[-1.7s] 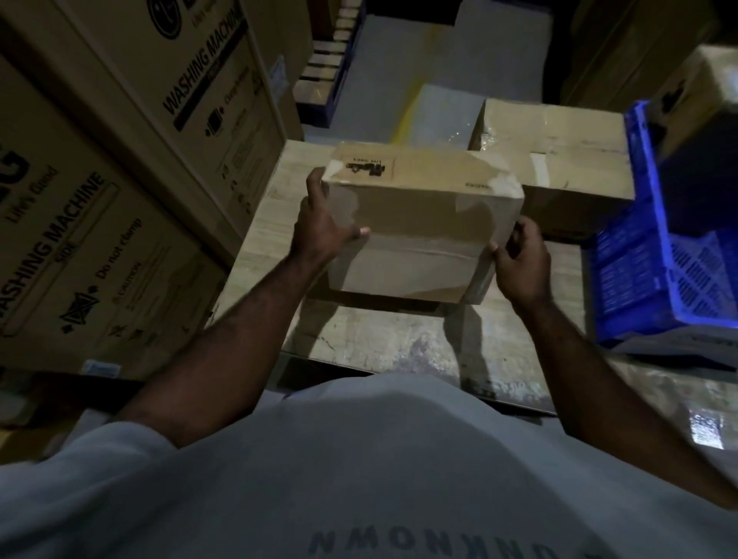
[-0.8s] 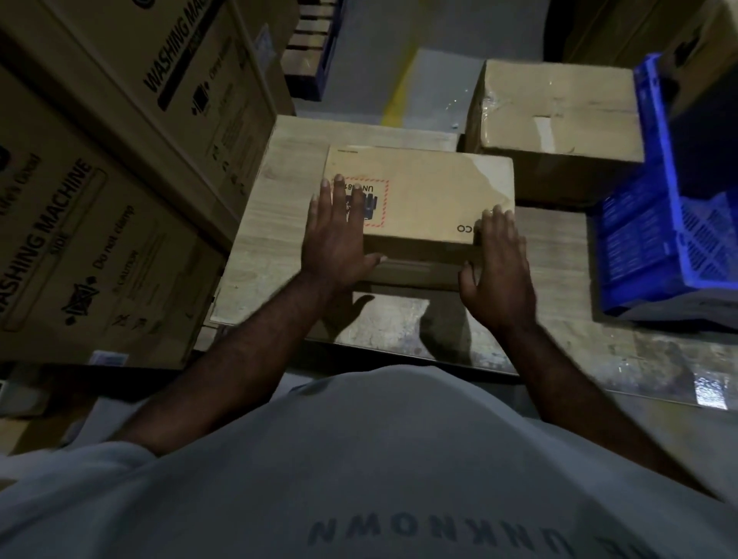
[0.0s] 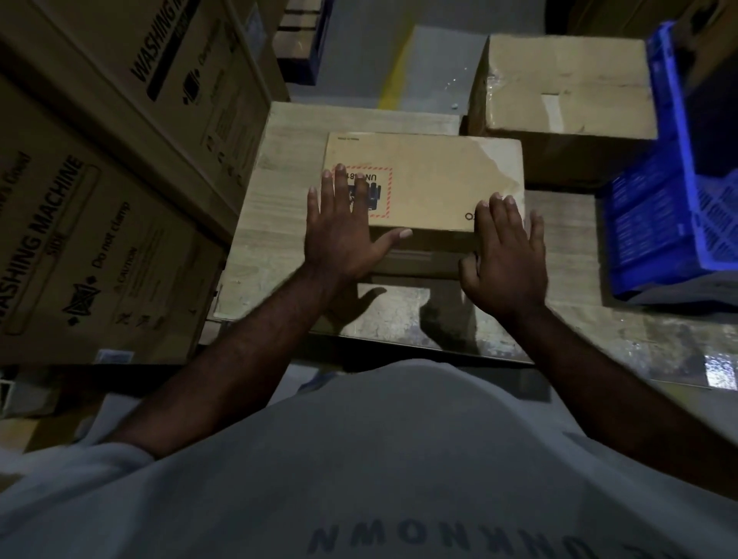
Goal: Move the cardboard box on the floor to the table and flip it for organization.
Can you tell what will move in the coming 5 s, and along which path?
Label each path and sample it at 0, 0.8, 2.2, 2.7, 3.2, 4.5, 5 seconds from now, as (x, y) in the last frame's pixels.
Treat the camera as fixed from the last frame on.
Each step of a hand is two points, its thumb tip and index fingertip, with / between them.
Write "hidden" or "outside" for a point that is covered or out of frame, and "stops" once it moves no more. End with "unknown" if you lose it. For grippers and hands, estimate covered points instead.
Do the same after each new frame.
taped PICO cardboard box: (422, 201) (419, 192) (409, 209) (391, 210) (392, 217) (393, 211) (392, 208)
left hand: (404, 228)/(354, 175) (403, 161)/(370, 128) (369, 196)/(326, 149) (331, 261)/(314, 231) (366, 280)/(342, 218) (368, 210)/(352, 187) (355, 215)/(327, 179)
right hand: (470, 254)/(488, 204) (460, 157)/(478, 137) (459, 203)/(505, 163) (459, 269)/(472, 244) (443, 284)/(447, 231) (423, 210)/(448, 176) (440, 201)/(474, 180)

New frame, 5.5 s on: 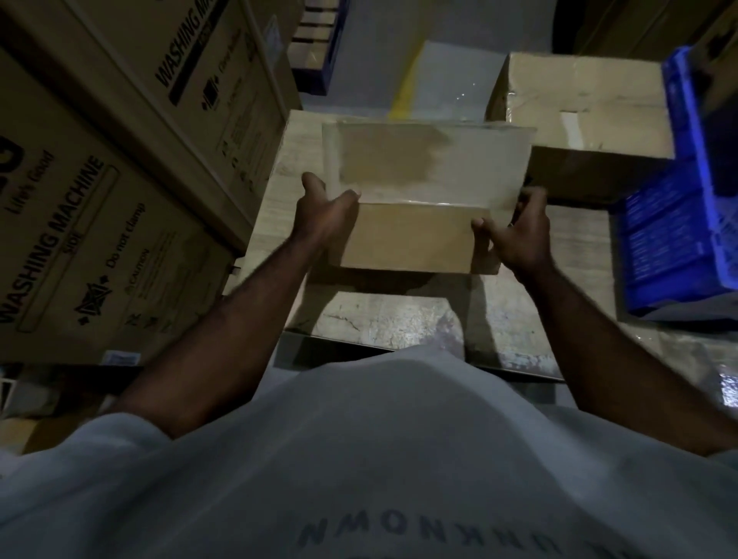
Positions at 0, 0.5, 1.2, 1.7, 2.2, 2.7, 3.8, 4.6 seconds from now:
taped PICO cardboard box: (424, 197) (431, 210) (436, 227) (438, 224) (436, 222) (433, 224) (460, 205) (487, 216)
left hand: (355, 189)/(326, 191) (373, 237)/(332, 207) (398, 267)/(358, 210) (420, 230)/(373, 204) (414, 192)/(389, 164) (383, 196)/(333, 179) (524, 242)/(536, 172) (483, 251)/(480, 172)
right hand: (475, 222)/(513, 203) (491, 255)/(523, 233) (482, 272)/(491, 226) (479, 260)/(493, 222) (483, 196)/(502, 165) (485, 206)/(522, 174) (553, 188)/(516, 190) (499, 254)/(529, 195)

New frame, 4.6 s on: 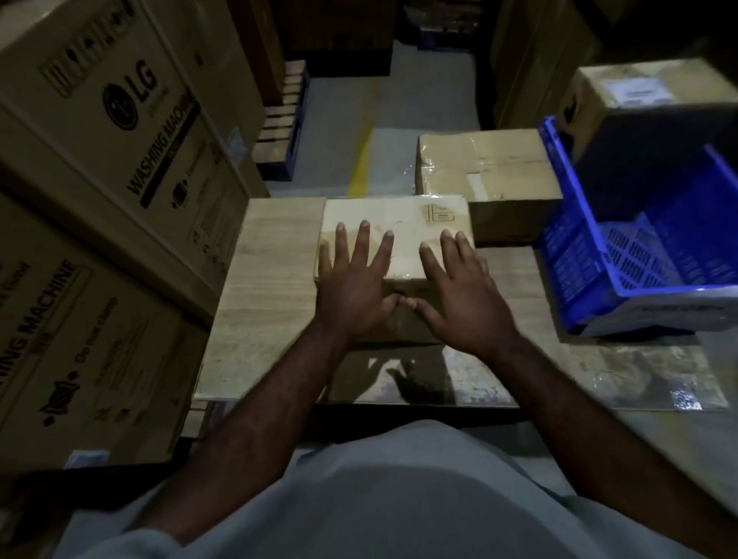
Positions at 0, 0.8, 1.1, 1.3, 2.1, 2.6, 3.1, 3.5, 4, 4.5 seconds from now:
taped PICO cardboard box: (398, 265) (402, 273) (397, 273) (398, 271) (392, 261) (405, 283) (422, 286) (427, 286) (376, 256) (436, 275)
left hand: (403, 295)/(386, 230) (412, 270)/(384, 226) (400, 241)/(377, 205) (396, 241)/(375, 206) (364, 193)/(357, 192) (429, 314)/(439, 247) (415, 316)/(407, 253) (389, 319)/(328, 257) (406, 268)/(378, 193) (428, 307)/(433, 249)
right hand: (411, 294)/(428, 243) (423, 265)/(432, 223) (411, 232)/(426, 196) (412, 237)/(427, 204) (440, 236)/(456, 215) (495, 241)/(464, 254) (484, 267)/(491, 242) (479, 268)/(477, 248) (456, 256)/(452, 246) (504, 256)/(480, 256)

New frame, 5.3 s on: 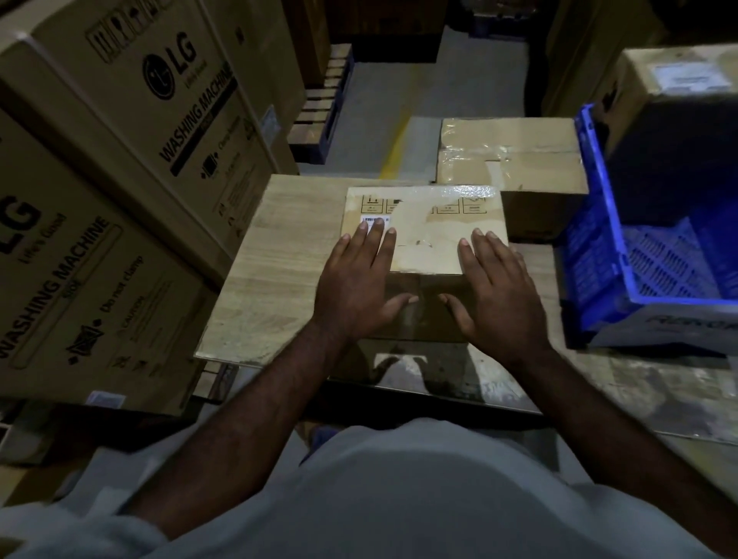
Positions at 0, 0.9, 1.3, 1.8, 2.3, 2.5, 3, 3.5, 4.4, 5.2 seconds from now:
taped PICO cardboard box: (422, 256) (427, 258) (426, 259) (409, 258) (354, 262) (356, 259) (367, 265) (376, 263) (376, 275) (463, 103)
left hand: (412, 292)/(383, 230) (419, 226)/(392, 189) (399, 218)/(354, 187) (359, 217)/(329, 218) (315, 282)/(269, 240) (351, 322)/(327, 286) (367, 306)/(359, 286) (339, 245)/(337, 208) (336, 279)/(324, 250) (425, 70)/(393, 68)
right hand: (446, 294)/(469, 241) (445, 224)/(465, 189) (474, 202)/(477, 176) (471, 207)/(458, 200) (412, 259)/(398, 219) (425, 267)/(416, 231) (440, 295)/(442, 261) (396, 323)/(403, 280) (417, 297)/(431, 266) (567, 91)/(563, 60)

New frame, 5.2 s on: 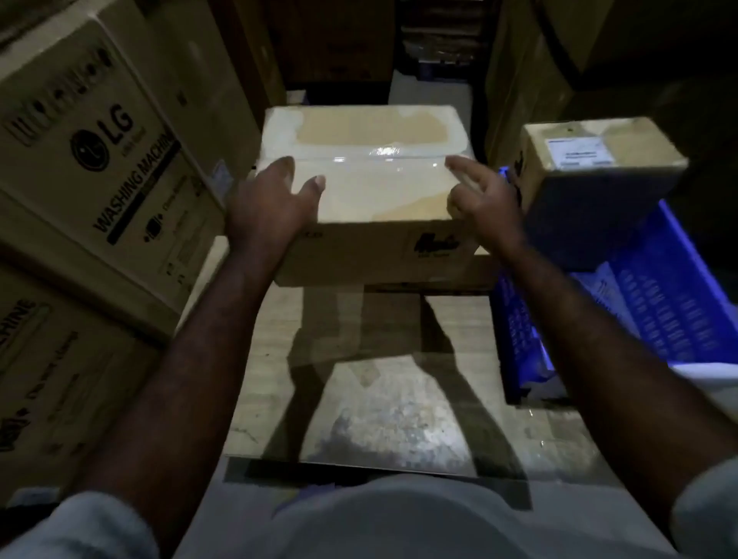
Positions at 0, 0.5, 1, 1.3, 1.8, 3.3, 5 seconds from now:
taped PICO cardboard box: (369, 194) (441, 176) (445, 185) (444, 185) (447, 192) stops
left hand: (319, 178)/(293, 171) (399, 160)/(385, 172) (413, 186)/(388, 172) (408, 197)/(386, 173) (384, 382)/(379, 361) outside outside
right hand: (452, 193)/(450, 160) (504, 176)/(502, 155) (509, 180)/(504, 165) (481, 198)/(486, 176) (421, 353)/(416, 322) outside unknown

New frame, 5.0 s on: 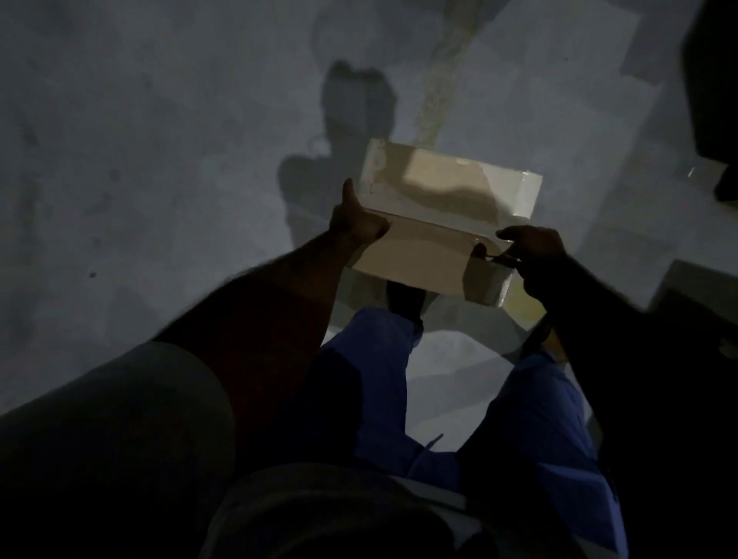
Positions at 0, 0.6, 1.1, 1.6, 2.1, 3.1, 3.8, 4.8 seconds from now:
taped cardboard box with white patches: (444, 222) (509, 192) outside hidden hidden hidden outside hidden
left hand: (389, 224)/(346, 183) (434, 177)/(380, 116) (548, 148)/(458, 26) unknown

